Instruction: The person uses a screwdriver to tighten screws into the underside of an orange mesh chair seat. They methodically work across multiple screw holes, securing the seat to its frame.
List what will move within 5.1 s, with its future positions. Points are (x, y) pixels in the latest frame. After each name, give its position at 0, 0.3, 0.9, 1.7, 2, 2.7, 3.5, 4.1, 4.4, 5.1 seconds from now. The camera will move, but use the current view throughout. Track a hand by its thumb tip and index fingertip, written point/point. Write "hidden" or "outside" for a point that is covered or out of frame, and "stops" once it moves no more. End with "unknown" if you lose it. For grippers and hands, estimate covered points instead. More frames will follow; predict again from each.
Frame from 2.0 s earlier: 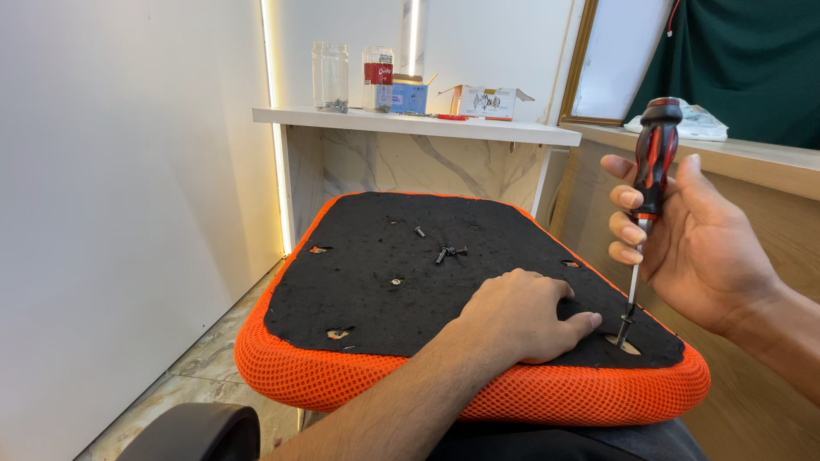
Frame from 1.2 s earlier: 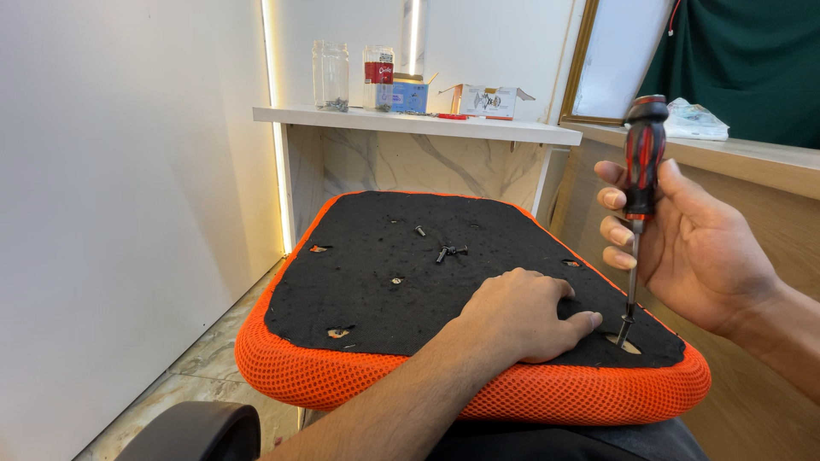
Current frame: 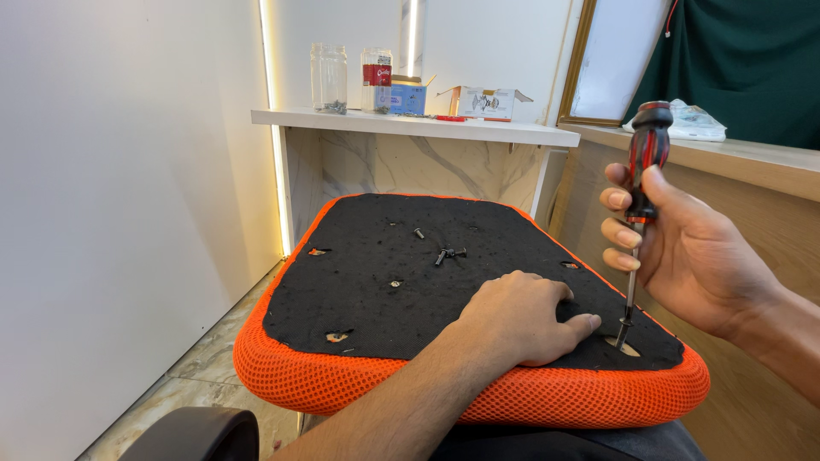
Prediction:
right hand: (653, 174)/(612, 176) (667, 201)/(607, 171) (651, 170)/(597, 188) (693, 157)/(622, 183) (679, 162)/(639, 180) (662, 171)/(611, 184) (667, 170)/(607, 185) (671, 165)/(618, 181) (683, 163)/(613, 186) (664, 195)/(612, 180)

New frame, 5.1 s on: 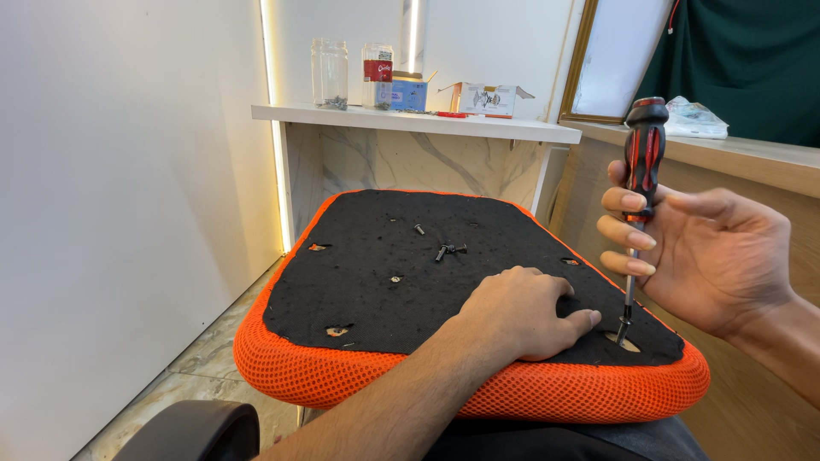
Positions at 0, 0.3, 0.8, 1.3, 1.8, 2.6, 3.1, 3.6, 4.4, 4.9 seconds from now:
red and black screwdriver: (639, 200) (647, 200) (651, 203) (643, 205) (641, 206) (646, 202) (639, 202) (639, 203) (656, 206) (655, 206)
left hand: (594, 324)/(564, 303) (594, 324)/(562, 304) (595, 325)/(563, 305) (594, 325)/(562, 305) (594, 325)/(563, 305) (594, 322)/(552, 296) stops
right hand: (667, 190)/(614, 175) (662, 162)/(635, 181) (664, 165)/(624, 174) (696, 157)/(618, 180) (697, 146)/(611, 178) (678, 156)/(617, 170) (670, 164)/(617, 179) (670, 162)/(613, 171) (670, 160)/(626, 178) (673, 158)/(629, 181)

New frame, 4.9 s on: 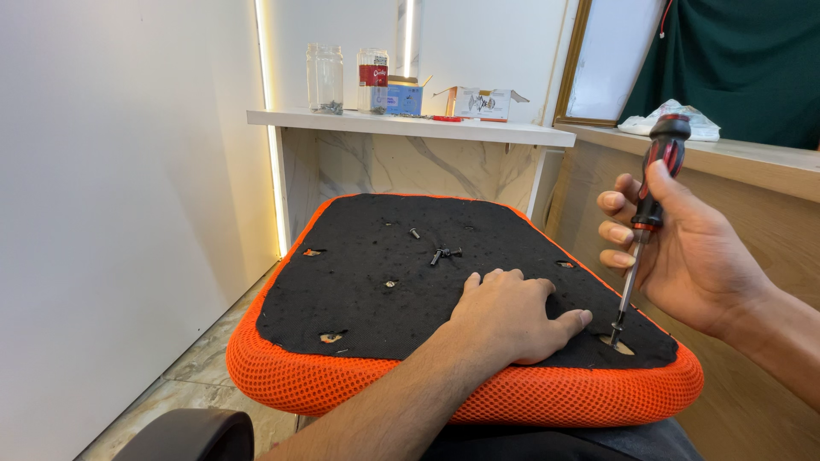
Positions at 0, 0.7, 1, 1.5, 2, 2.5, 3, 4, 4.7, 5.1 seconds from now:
red and black screwdriver: (648, 211) (629, 217) (651, 216) (641, 219) (634, 224) (620, 229) (617, 230) (631, 222) stops
black screw: (614, 336) (613, 339) (615, 344) (612, 349) (604, 354) (595, 358) (596, 357) (597, 343) (606, 344) (604, 340)
left hand: (586, 323)/(546, 297) (597, 340)/(577, 316) (591, 362)/(595, 347) (601, 373)/(600, 339) (590, 380)/(591, 347) (583, 380)/(587, 347) (586, 381)/(587, 345) (595, 369)/(582, 339) (599, 361)/(591, 345) (622, 357)/(590, 343)
right hand: (665, 164)/(623, 186) (660, 181)/(607, 189) (647, 180)/(621, 184) (646, 177)/(614, 190) (663, 173)/(603, 188) (664, 181)/(591, 200) (660, 185)/(593, 192) (673, 180)/(599, 192) (661, 190)/(615, 196) (664, 186)/(610, 194)

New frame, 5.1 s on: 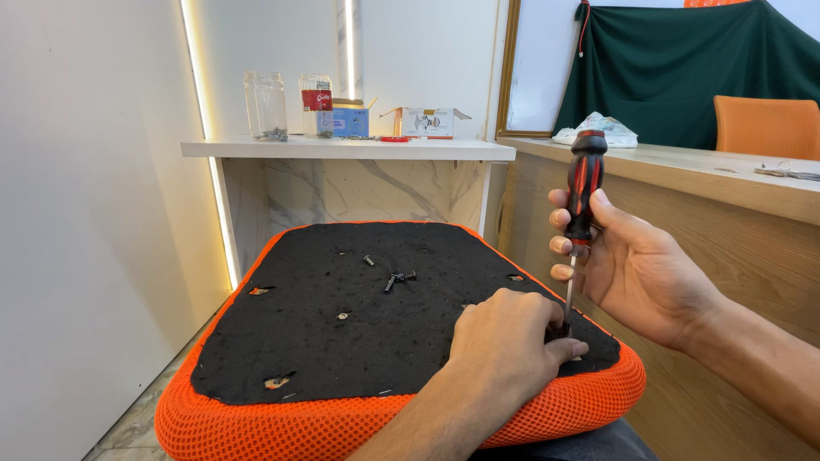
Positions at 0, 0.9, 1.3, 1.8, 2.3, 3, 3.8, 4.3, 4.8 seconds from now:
red and black screwdriver: (579, 227) (590, 228) (593, 225) (592, 227) (604, 225) (590, 226) (587, 225) (581, 227) (570, 226)
right hand: (605, 190)/(559, 201) (615, 184)/(555, 200) (601, 194)/(567, 203) (614, 191)/(572, 203) (602, 184)/(562, 199) (591, 201)/(574, 208) (593, 193)/(569, 204) (600, 193)/(563, 201) (588, 207)/(555, 204)

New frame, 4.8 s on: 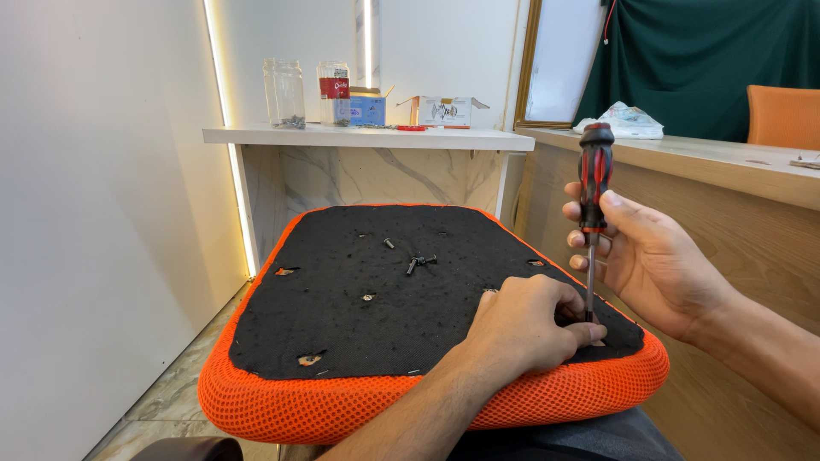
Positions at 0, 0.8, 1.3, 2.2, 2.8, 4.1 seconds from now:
red and black screwdriver: (592, 216) (627, 217) (608, 217) (634, 223) (598, 218) (609, 218)
black screw: (588, 319) (590, 319) (587, 321) (585, 335) stops
left hand: (602, 337)/(585, 330) (603, 337)/(583, 329) (589, 343)/(575, 329) (562, 332)/(580, 326) stops
right hand: (612, 197)/(576, 193) (631, 184)/(599, 191) (618, 186)/(584, 201) (619, 187)/(594, 193) (615, 189)/(569, 204) (622, 186)/(579, 204)

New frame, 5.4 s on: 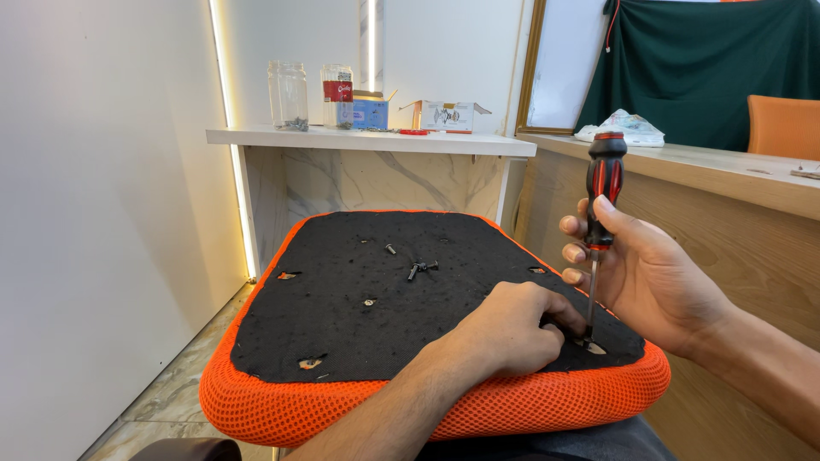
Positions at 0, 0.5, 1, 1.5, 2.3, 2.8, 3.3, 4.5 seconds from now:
left hand: (548, 336)/(582, 332) (547, 336)/(582, 334) (545, 337)/(581, 334) (564, 333)/(557, 319) stops
right hand: (612, 201)/(583, 217) (618, 197)/(575, 211) (625, 189)/(566, 209) (634, 181)/(568, 196) (614, 200)/(593, 212) (623, 197)/(583, 204) (613, 201)/(575, 208) (604, 209)/(579, 209)

